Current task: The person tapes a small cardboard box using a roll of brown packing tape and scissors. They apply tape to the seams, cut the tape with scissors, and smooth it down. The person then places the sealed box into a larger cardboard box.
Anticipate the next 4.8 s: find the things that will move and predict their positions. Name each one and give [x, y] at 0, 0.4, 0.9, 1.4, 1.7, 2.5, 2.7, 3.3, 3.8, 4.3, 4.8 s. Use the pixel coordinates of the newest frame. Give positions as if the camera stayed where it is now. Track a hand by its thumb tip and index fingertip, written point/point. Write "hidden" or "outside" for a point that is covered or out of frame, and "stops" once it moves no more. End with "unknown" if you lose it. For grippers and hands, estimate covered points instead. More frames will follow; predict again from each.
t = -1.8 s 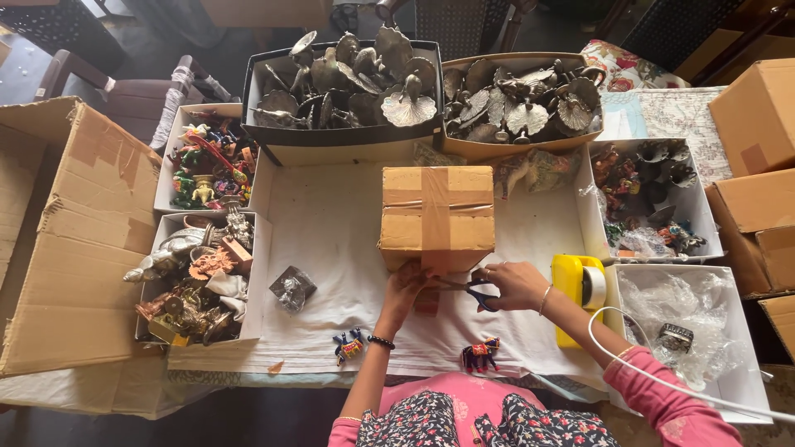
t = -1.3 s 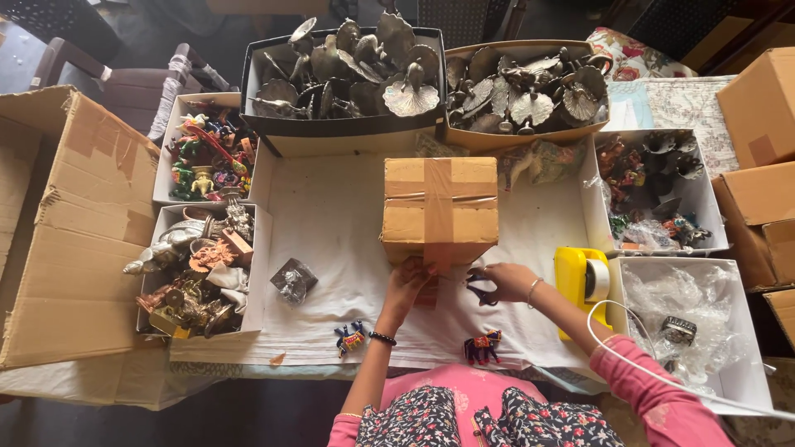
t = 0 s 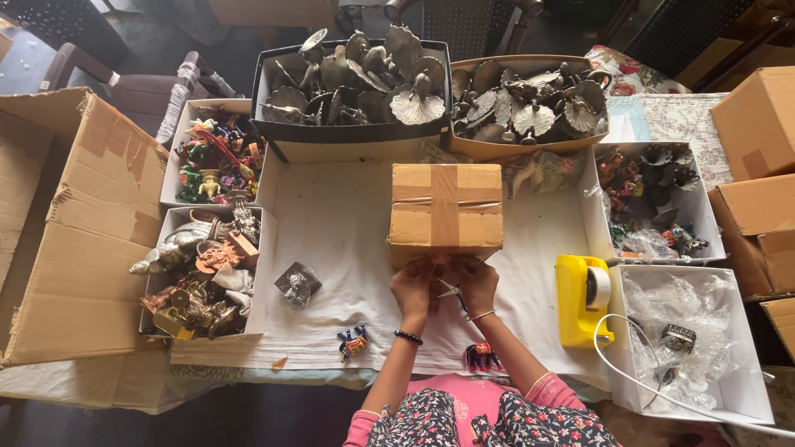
roll of brown packing tape: [431, 297] [431, 297] [431, 289] [438, 316] [465, 303] [474, 301] [455, 302] [422, 301] [424, 332] [432, 345] [434, 350]
blue-handled scissors: [457, 296] [457, 296] [462, 292] [508, 282] [533, 320] [533, 320] [533, 320] [533, 320] [533, 320] [533, 320] [525, 324]
left hand: [430, 261]/[432, 259] [422, 259]/[389, 262] [433, 289]/[420, 266] [446, 330]/[441, 297] [480, 335]/[466, 289] [492, 330]/[478, 288] [478, 330]/[455, 283] [444, 336]/[427, 287] [441, 321]/[438, 307] [442, 337]/[437, 324] [446, 328]/[449, 325]
right hand: [455, 260]/[457, 260] [460, 260]/[470, 276] [453, 304]/[455, 273] [502, 287]/[506, 277] [488, 314]/[486, 308] [498, 321]/[500, 312] [481, 317]/[482, 310] [448, 321]/[449, 307] [444, 308]/[440, 302] [445, 314]/[434, 296] [517, 328]/[517, 303]

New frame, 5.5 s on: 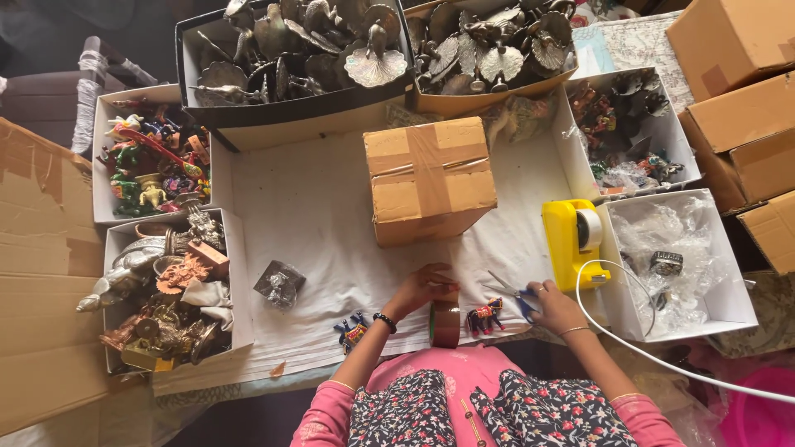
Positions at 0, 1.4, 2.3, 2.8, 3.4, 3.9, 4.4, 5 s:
blue-handled scissors: [520, 297] [476, 310] [472, 309] [477, 275] [497, 278] stops
left hand: [451, 289]/[453, 277] [449, 289]/[456, 287] [427, 284]/[436, 281] [431, 282]/[440, 281] [444, 302]/[427, 292] [440, 304]/[428, 313] [330, 289]/[337, 282] [256, 281]/[219, 251]
right hand: [535, 314]/[530, 285] [489, 320]/[471, 301] [485, 317]/[467, 298] [470, 277]/[468, 271] [557, 197]/[578, 199] [542, 174]/[553, 185] [387, 305]/[375, 284] [429, 330]/[435, 270]

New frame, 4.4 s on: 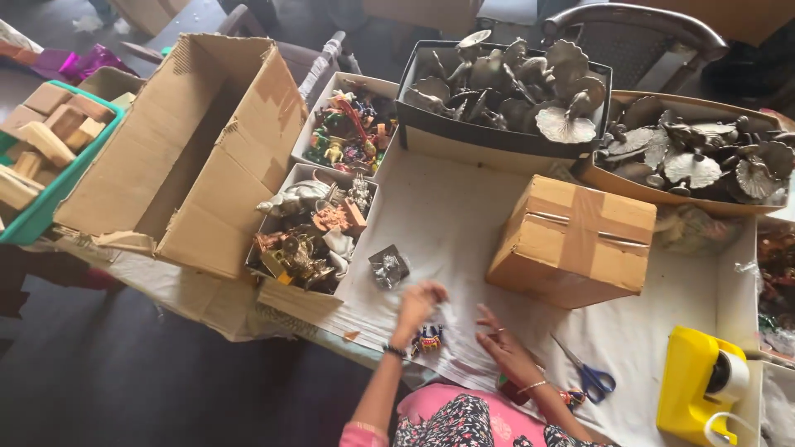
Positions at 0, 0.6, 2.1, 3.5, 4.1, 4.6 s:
roll of brown packing tape: [513, 386] [513, 386] [558, 336] [560, 327] [554, 324] [554, 324]
left hand: [436, 295]/[445, 293] [381, 257]/[368, 221] [561, 380]/[569, 364] [562, 363]/[568, 347] [552, 360]/[560, 346] [548, 358]/[558, 340]
right hand: [484, 336]/[480, 312] [511, 381]/[543, 330] [612, 341]/[607, 308] [588, 333]/[595, 303] [598, 321]/[588, 310] [593, 324]/[584, 313]

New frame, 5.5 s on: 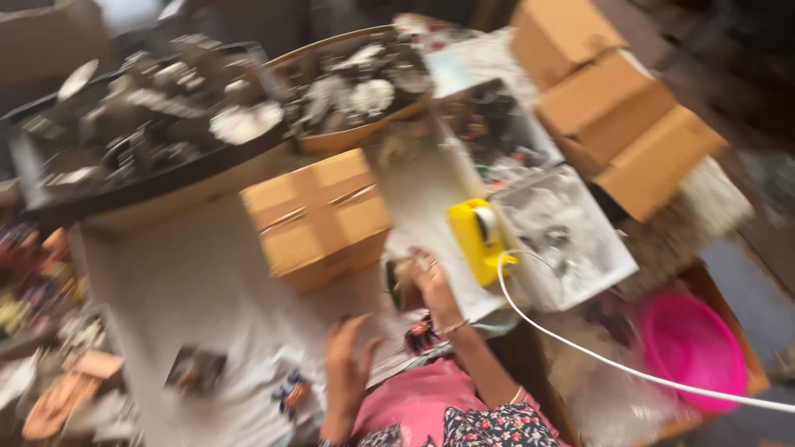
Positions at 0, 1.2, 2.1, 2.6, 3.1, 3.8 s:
small taped cardboard box: [318, 219] [318, 219] [322, 212] [317, 223] [329, 260] [363, 325]
roll of brown packing tape: [405, 283] [605, 243] [584, 258] stops
left hand: [377, 341]/[366, 319] [363, 331]/[366, 322] [300, 205]/[279, 180] [295, 207]/[234, 180] [300, 263]/[220, 243] [367, 416]/[306, 364]
right hand: [421, 263]/[418, 247] [612, 221]/[628, 212] [326, 189]/[325, 151] [331, 195]/[355, 139] [366, 234]/[383, 190] [366, 238]/[353, 244]

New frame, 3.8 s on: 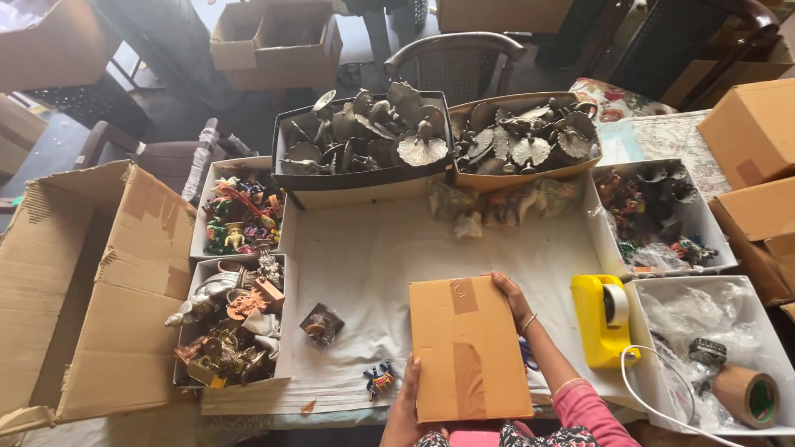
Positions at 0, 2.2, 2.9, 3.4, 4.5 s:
small taped cardboard box: [468, 349] [539, 268] outside [760, 125] [730, 100]
left hand: [451, 429]/[414, 358] [472, 289]/[479, 276] outside outside/[794, 41] outside
right hand: [496, 273]/[482, 274] [656, 244]/[632, 237] outside outside [760, 102]/[772, 99]

